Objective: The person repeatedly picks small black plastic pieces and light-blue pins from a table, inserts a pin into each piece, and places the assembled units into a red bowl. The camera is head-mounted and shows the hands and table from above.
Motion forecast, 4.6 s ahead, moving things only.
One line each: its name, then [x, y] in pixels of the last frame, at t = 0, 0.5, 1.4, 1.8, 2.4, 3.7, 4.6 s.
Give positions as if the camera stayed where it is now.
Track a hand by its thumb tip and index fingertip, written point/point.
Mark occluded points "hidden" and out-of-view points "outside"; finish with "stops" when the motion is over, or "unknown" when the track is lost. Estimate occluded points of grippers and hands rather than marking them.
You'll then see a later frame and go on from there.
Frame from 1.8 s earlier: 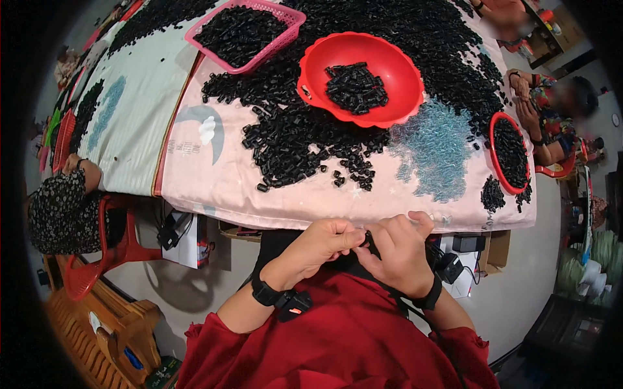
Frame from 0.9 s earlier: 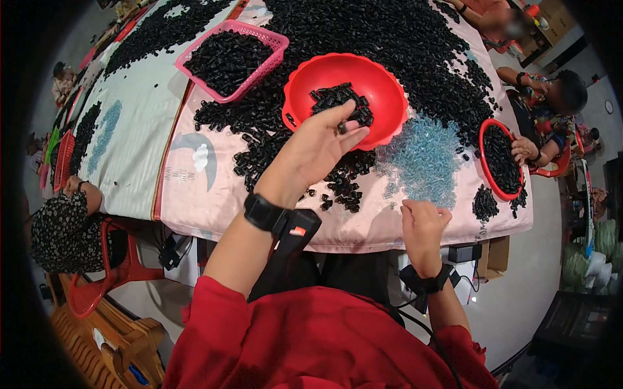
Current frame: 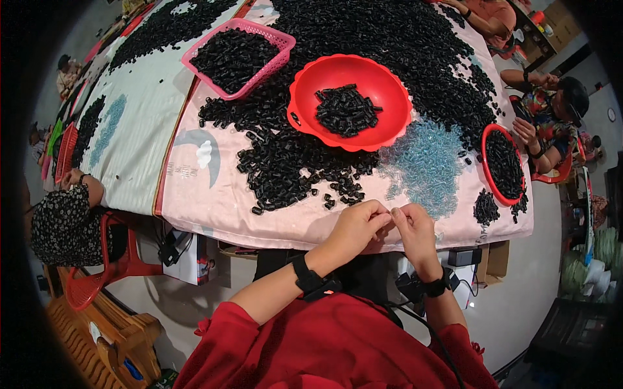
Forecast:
left hand: [388, 218]/[386, 221] [382, 216]/[381, 209] [333, 205]/[332, 195] [327, 195]/[317, 177] [316, 198]/[316, 180] [310, 208]/[308, 194] [357, 241]/[364, 231]
right hand: [392, 213]/[397, 217] [406, 210]/[406, 211] [404, 216]/[401, 212] [401, 218]/[400, 213] [400, 220]/[399, 215] [401, 222]/[400, 216] [375, 237]/[373, 230]

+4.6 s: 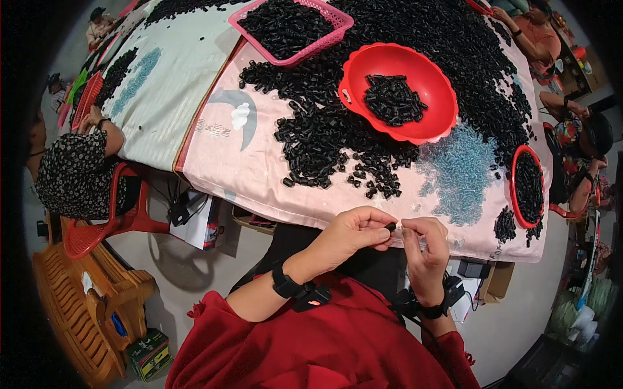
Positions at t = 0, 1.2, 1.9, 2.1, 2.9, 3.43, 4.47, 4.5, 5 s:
black plastic piece: [390, 228] [387, 231] [383, 230] [386, 229] [386, 231] [388, 235] hidden hidden [348, 229]
small black plastic cap: hidden hidden hidden [403, 220] [392, 228] hidden hidden hidden hidden
left hand: [386, 232]/[393, 223] [381, 233]/[389, 227] [379, 234]/[387, 229] [382, 233]/[388, 227] [382, 236]/[386, 230] [382, 239]/[387, 236] [383, 241]/[381, 255] [383, 241]/[381, 254] [356, 210]/[363, 216]
right hand: [404, 231]/[404, 224] [393, 237]/[390, 227] [401, 206]/[405, 199] [409, 223]/[404, 213] [393, 232]/[395, 224] [383, 249]/[390, 230] [376, 257]/[385, 253] [376, 256]/[385, 250] [417, 210]/[422, 209]

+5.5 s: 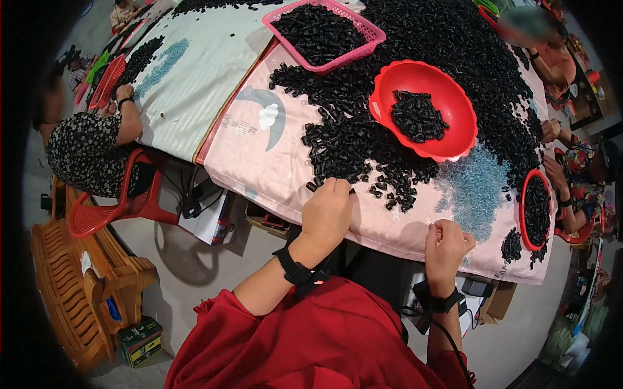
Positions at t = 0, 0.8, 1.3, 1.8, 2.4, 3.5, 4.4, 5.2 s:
black plastic piece: [350, 192] [398, 245] [402, 246] [403, 245] [403, 243] [392, 233] [394, 236] [399, 236]
small black plastic cap: hidden hidden hidden hidden hidden hidden [421, 214] [407, 232]
left hand: [352, 196]/[347, 188] [398, 235]/[407, 237] [399, 245]/[402, 240] [401, 245]/[403, 240] [400, 241]/[402, 237] [390, 235]/[397, 230] [391, 238]/[398, 235] [396, 242]/[399, 237]
right hand: [433, 229]/[436, 226] [418, 245]/[420, 241] [412, 248]/[413, 242] [408, 250]/[408, 239] [406, 248]/[409, 243] [419, 202]/[415, 180] [425, 215]/[423, 208] [409, 239]/[411, 229]

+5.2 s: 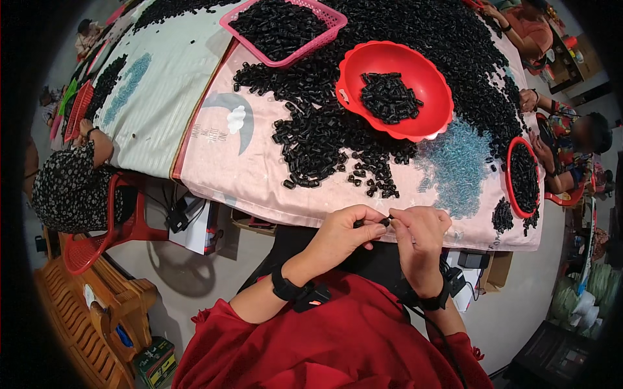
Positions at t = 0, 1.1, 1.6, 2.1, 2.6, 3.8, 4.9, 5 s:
black plastic piece: [385, 222] [385, 230] [381, 236] hidden hidden hidden hidden [397, 194]
left hand: [382, 228]/[384, 222] [382, 225]/[385, 231] [381, 229]/[378, 246] [382, 228]/[380, 246] [382, 227]/[380, 244] [441, 276]/[433, 249] [413, 176]/[415, 180] [393, 153]/[396, 153]
right hand: [395, 224]/[395, 214] [380, 245]/[388, 222] [379, 247]/[386, 229] [381, 245]/[386, 233] [380, 244]/[385, 233] [472, 169]/[460, 163] [459, 178]/[446, 177] [441, 189]/[426, 191]

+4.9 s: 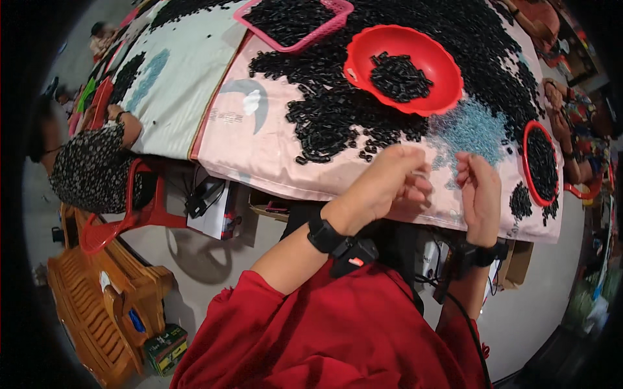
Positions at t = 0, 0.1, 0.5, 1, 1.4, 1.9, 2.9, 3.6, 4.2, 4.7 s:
left hand: [423, 150]/[427, 156] [403, 127]/[406, 129] [338, 143]/[338, 138] [354, 148]/[355, 138] [358, 150]/[361, 140] [374, 157]/[376, 141] [376, 197]/[379, 191] [380, 202]/[383, 193] [343, 159]/[341, 145] [376, 174]/[374, 161]
right hand: [472, 155]/[459, 155] [454, 166]/[439, 168] [453, 177]/[440, 180] [448, 178]/[439, 178] [453, 183]/[444, 183] [449, 187]/[441, 171] [435, 177]/[434, 172] [421, 197]/[424, 191] [432, 191]/[430, 180] [437, 191]/[437, 184]

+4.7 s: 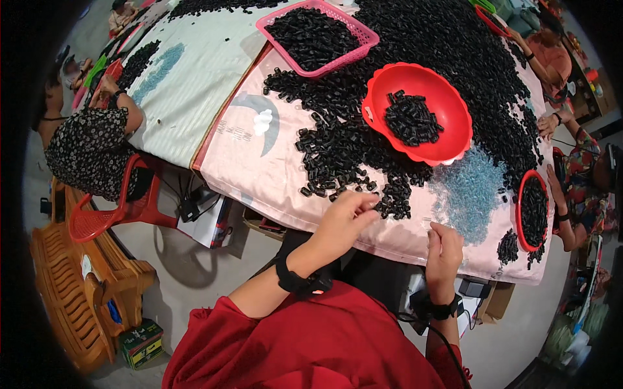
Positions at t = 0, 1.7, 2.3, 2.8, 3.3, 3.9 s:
light-blue pin: [429, 223] [402, 247] hidden hidden hidden hidden
small black plastic cap: hidden hidden hidden hidden [407, 214] [409, 239]
left hand: [376, 213]/[377, 200] [394, 245]/[401, 242] [395, 247]/[401, 244] [392, 244]/[396, 242] [392, 253]/[397, 252] [392, 243]/[399, 242]
right hand: [431, 234]/[432, 228] [407, 254]/[406, 247] [404, 251]/[405, 247] [399, 256]/[397, 242] [409, 218]/[411, 213] [414, 243]/[411, 232]

